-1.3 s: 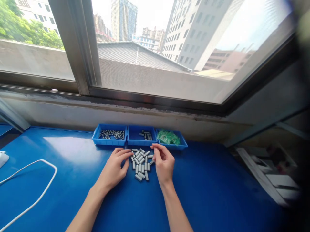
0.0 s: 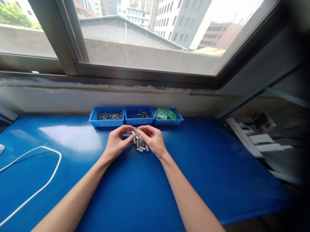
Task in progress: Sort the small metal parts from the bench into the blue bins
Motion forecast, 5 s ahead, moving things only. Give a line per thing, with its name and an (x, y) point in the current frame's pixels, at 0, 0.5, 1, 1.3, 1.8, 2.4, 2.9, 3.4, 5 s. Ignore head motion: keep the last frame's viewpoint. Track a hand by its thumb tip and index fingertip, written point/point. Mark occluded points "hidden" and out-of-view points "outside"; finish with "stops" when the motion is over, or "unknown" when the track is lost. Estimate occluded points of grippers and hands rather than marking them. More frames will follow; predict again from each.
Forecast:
small silver metal cylinder: (136, 131) (144, 130) hidden hidden hidden hidden hidden hidden hidden
small silver metal cylinder: hidden hidden hidden (133, 140) (127, 139) (130, 132) (135, 136) hidden hidden
left hand: (136, 134)/(134, 129) (131, 131)/(133, 129) (133, 138)/(135, 138) (133, 144)/(136, 139) (130, 141)/(131, 139) (130, 135)/(129, 130) (136, 140)/(133, 126) (137, 145)/(139, 141) (130, 140)/(133, 138)
right hand: (138, 130)/(137, 129) (145, 128)/(143, 126) (146, 117)/(146, 111) (150, 126)/(148, 122) (149, 128)/(145, 125) (147, 129)/(144, 125) (138, 134)/(135, 134) (147, 114)/(146, 110) unknown

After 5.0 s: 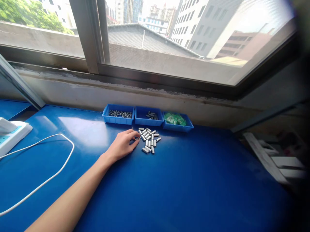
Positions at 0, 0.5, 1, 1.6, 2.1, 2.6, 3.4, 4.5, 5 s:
small silver metal cylinder: hidden (138, 137) (141, 131) (145, 136) hidden hidden hidden hidden hidden
small silver metal cylinder: hidden hidden hidden hidden hidden hidden (142, 137) (152, 121) hidden
left hand: (138, 139)/(141, 138) (139, 140)/(141, 138) (142, 136)/(139, 131) (145, 139)/(144, 134) (143, 135)/(145, 135) (149, 155)/(147, 145) (143, 138)/(142, 136) (136, 134)/(139, 132) (139, 138)/(142, 134)

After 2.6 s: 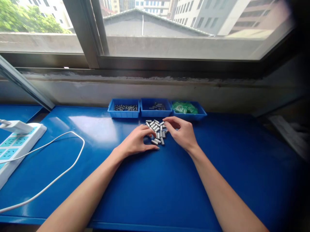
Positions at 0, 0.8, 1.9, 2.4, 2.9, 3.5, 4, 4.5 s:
small silver metal cylinder: hidden (150, 130) (160, 114) hidden hidden hidden hidden hidden
small silver metal cylinder: hidden hidden hidden (149, 122) (149, 122) (149, 123) (149, 124) (151, 128)
left hand: (159, 149)/(156, 139) (151, 132)/(150, 130) (144, 128)/(147, 127) (147, 132)/(150, 128) (147, 133)/(152, 128) (147, 135)/(153, 125) (147, 127)/(148, 125) (153, 129)/(149, 117)
right hand: (166, 124)/(163, 122) (163, 126)/(160, 124) (161, 116)/(159, 111) (171, 119)/(167, 113) (168, 128)/(164, 126) (166, 128)/(162, 126) (168, 126)/(164, 125) (158, 128)/(156, 124)

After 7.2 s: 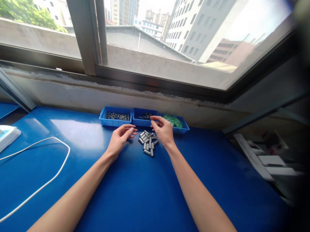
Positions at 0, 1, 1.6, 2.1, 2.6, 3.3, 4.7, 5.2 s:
small silver metal cylinder: hidden hidden hidden hidden hidden (139, 136) (151, 123) hidden
left hand: (134, 127)/(135, 126) (129, 124)/(128, 116) (142, 134)/(146, 129) (143, 136)/(147, 131) (144, 138)/(147, 132) (141, 139)/(143, 137) (145, 137)/(145, 136) (146, 143)/(147, 140)
right hand: (152, 120)/(150, 116) (160, 123)/(156, 119) (171, 126)/(172, 123) (171, 127)/(172, 118) (167, 128)/(169, 118) (152, 139)/(148, 136) (154, 126)/(152, 122) (155, 119)/(153, 116)

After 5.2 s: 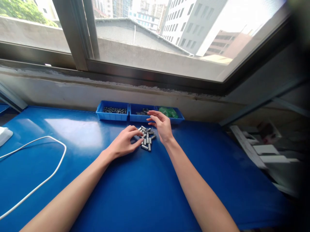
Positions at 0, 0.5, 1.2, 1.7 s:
left hand: (143, 139)/(144, 136) (145, 146)/(146, 143) (142, 140)/(144, 138) (143, 143)/(147, 139)
right hand: (151, 115)/(149, 112) (157, 127)/(155, 125) (155, 136)/(152, 133) (153, 139)/(149, 136)

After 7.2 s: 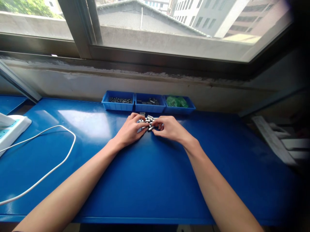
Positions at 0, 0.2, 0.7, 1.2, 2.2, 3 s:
small silver metal cylinder: (151, 128) (149, 128) (150, 124) (157, 99) hidden hidden
left hand: (147, 127)/(152, 125) (146, 126)/(150, 125) (149, 126)/(149, 123) (147, 127)/(145, 126) (147, 131)/(144, 129) (148, 126)/(143, 120)
right hand: (155, 130)/(152, 127) (153, 130)/(152, 130) (152, 125)/(153, 123) (158, 97)/(160, 98) (160, 113)/(158, 112) (148, 121)/(146, 121)

